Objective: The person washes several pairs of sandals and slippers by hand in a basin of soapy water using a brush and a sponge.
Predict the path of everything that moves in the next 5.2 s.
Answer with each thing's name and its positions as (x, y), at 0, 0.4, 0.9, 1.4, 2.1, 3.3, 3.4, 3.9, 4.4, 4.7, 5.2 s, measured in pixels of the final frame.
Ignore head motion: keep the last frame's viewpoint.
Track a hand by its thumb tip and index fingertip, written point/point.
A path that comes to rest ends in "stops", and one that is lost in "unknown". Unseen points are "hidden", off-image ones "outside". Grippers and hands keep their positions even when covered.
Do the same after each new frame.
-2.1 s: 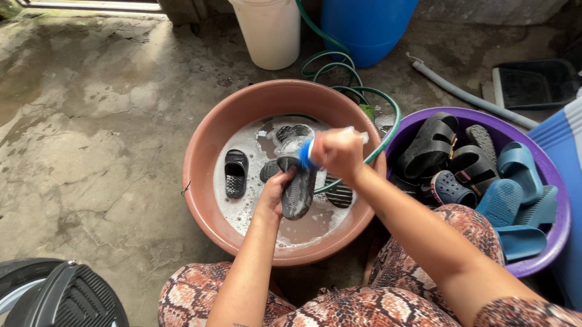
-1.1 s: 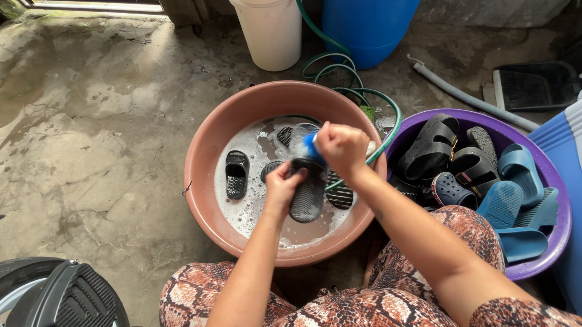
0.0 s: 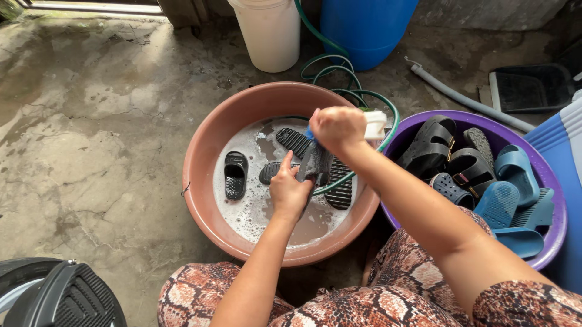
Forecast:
black slide sandal with wavy ribbed sole: (316, 162) (309, 169) (307, 172) (286, 158) (266, 156) (297, 174) (296, 168) (302, 173) (301, 152) (290, 158) (281, 155)
white scrub brush with blue bristles: (350, 128) (346, 143) (345, 147) (335, 151) (341, 163) (324, 154) (329, 153) (327, 149) (307, 178) (332, 144) (331, 159)
left hand: (312, 179)/(288, 149) (311, 178)/(270, 146) (311, 179)/(271, 146) (287, 161)/(277, 153) (263, 158)/(265, 149) (293, 160)/(308, 159) (280, 161)/(305, 157) (287, 165)/(283, 151) (286, 161)/(308, 162) (272, 155)/(284, 144) (260, 150)/(291, 145)
right hand: (312, 113)/(323, 129) (302, 134)/(315, 146) (303, 141)/(316, 151) (320, 129)/(328, 143) (321, 149)/(327, 159) (310, 132)/(316, 146) (315, 131)/(321, 146) (300, 141)/(309, 149) (289, 212)/(305, 209) (307, 155)/(322, 163) (304, 179)/(316, 184)

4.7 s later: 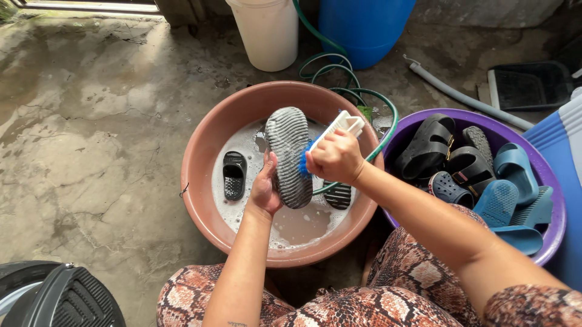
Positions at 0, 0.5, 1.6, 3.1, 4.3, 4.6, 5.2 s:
black slide sandal with wavy ribbed sole: (289, 157) (280, 154) (314, 191) (290, 161) (313, 173) (310, 168) (306, 159)
white scrub brush with blue bristles: (331, 143) (330, 158) (317, 140) (320, 143) (339, 106) (353, 117) (333, 162)
left hand: (271, 154)/(283, 144) (259, 150)/(290, 145) (321, 198)/(306, 158) (259, 155)/(301, 154) (286, 161)/(316, 155) (278, 156)/(310, 147) (281, 152)/(298, 138)
right hand: (306, 154)/(321, 162) (303, 178)/(315, 183) (287, 144)/(297, 157) (299, 166)/(315, 169) (313, 94)/(323, 110) (332, 109)/(337, 124) (319, 159)/(325, 170)

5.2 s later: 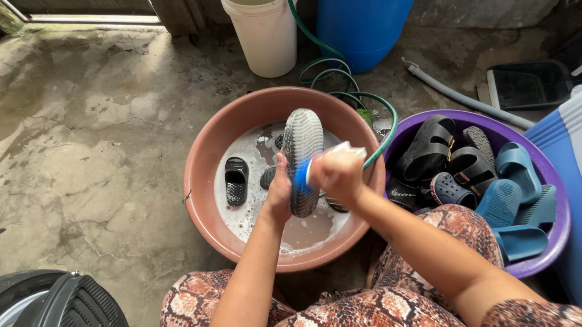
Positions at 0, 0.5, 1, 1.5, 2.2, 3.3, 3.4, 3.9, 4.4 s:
black slide sandal with wavy ribbed sole: (303, 162) (298, 163) (290, 174) (284, 181) (269, 173) (259, 163) (267, 164) (293, 140) (297, 164)
white scrub brush with blue bristles: (329, 164) (321, 153) (313, 159) (329, 155) (311, 180) (307, 190) (302, 172) (321, 172) (328, 130)
left hand: (278, 155)/(295, 141) (301, 161)/(274, 157) (281, 172)/(271, 148) (276, 168)/(262, 155) (254, 169)/(246, 154) (254, 155)/(232, 143) (266, 157)/(241, 143) (291, 165)/(277, 151) (296, 164)/(290, 152)
right hand: (315, 161)/(322, 173) (306, 182)/(306, 158) (311, 169)/(305, 159) (313, 135)/(314, 149) (305, 164)/(308, 179) (309, 165)/(304, 181) (291, 184)/(294, 175) (318, 159)/(317, 162) (304, 140)/(308, 151)

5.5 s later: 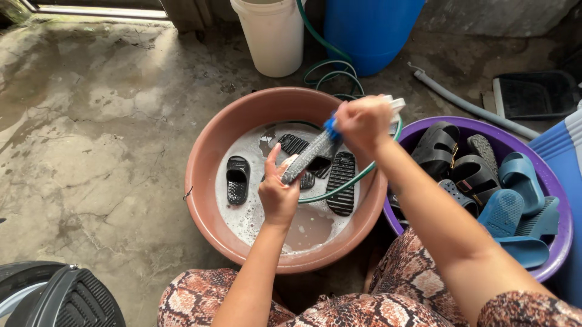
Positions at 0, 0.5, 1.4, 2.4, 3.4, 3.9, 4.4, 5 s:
black slide sandal with wavy ribbed sole: (312, 154) (307, 144) (293, 151) (295, 142) (284, 167) (282, 194) (255, 210) (255, 210)
white scrub brush with blue bristles: (363, 116) (367, 110) (323, 125) (339, 112) (316, 186) (331, 192) (320, 192) (386, 184)
left hand: (304, 169)/(275, 143) (294, 165)/(274, 148) (282, 165)/(274, 156) (287, 164)/(293, 161) (277, 182)/(275, 173) (289, 194)/(284, 184) (319, 193)/(318, 176) (401, 194)/(409, 190)
right hand: (340, 103)/(342, 116) (351, 83)/(350, 105) (305, 102)/(309, 121) (317, 106)/(323, 123) (296, 174)/(301, 185) (323, 179)/(323, 184) (367, 177)/(363, 173) (405, 230)/(403, 224)

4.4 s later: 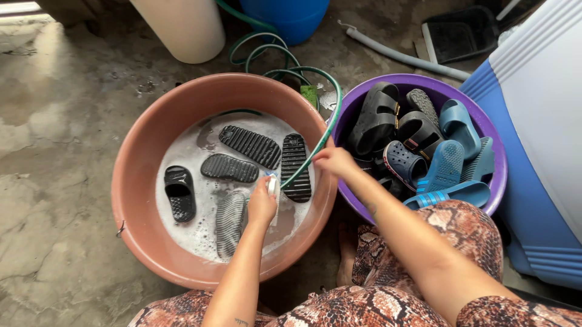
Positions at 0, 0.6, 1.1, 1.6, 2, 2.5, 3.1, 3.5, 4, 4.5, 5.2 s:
white scrub brush with blue bristles: (273, 193) (336, 171) (298, 160) (223, 181) (244, 233) (230, 245) (232, 238) (229, 208) (252, 176) (297, 208) (261, 213)
dark gray slide sandal: hidden (375, 193) (345, 138) (258, 168) (279, 222) (280, 226) (267, 232) (244, 212) (219, 175) (208, 212) (203, 202)
left hand: (272, 195)/(268, 177) (352, 178)/(358, 173) (314, 164)/(323, 152) (237, 182)/(240, 178) (270, 245)/(258, 225) (262, 252)/(248, 243) (262, 235)/(255, 230) (236, 210)/(240, 208) (212, 181)/(214, 173) (220, 222)/(211, 207) (179, 208)/(215, 197)
right hand: (319, 165)/(313, 161) (366, 203)/(363, 198) (348, 130)/(352, 136) (270, 160)/(273, 149) (284, 215)/(293, 211) (299, 210)/(300, 208) (279, 207)/(278, 204) (273, 221)/(269, 214) (254, 186)/(252, 178) (285, 215)/(286, 212) (254, 203)/(261, 205)

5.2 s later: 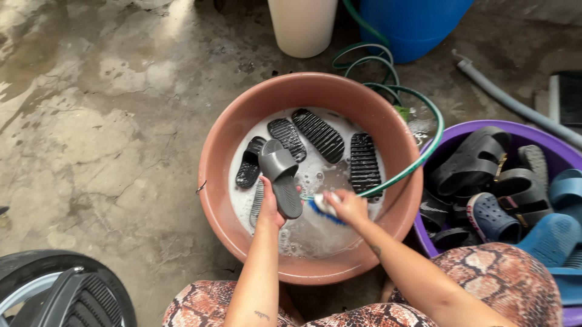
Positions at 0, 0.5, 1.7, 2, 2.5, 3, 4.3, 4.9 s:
white scrub brush with blue bristles: (327, 208) (311, 203) (313, 183) (297, 177) (295, 158) (299, 157) (278, 183) (282, 183)
dark gray slide sandal: (281, 178) (300, 175) (297, 169) (274, 158) (274, 137) (279, 136) (259, 161) (264, 161)
left hand: (260, 176)/(291, 178) (279, 177)/(312, 176) (307, 177)/(303, 164) (278, 178)/(288, 164) (275, 154)/(287, 141) (280, 152)/(291, 140) (256, 176)/(272, 161) (261, 178)/(277, 164)
right hand: (325, 196)/(328, 200) (311, 201)/(326, 190) (313, 172)/(321, 170) (317, 155)/(307, 158) unknown

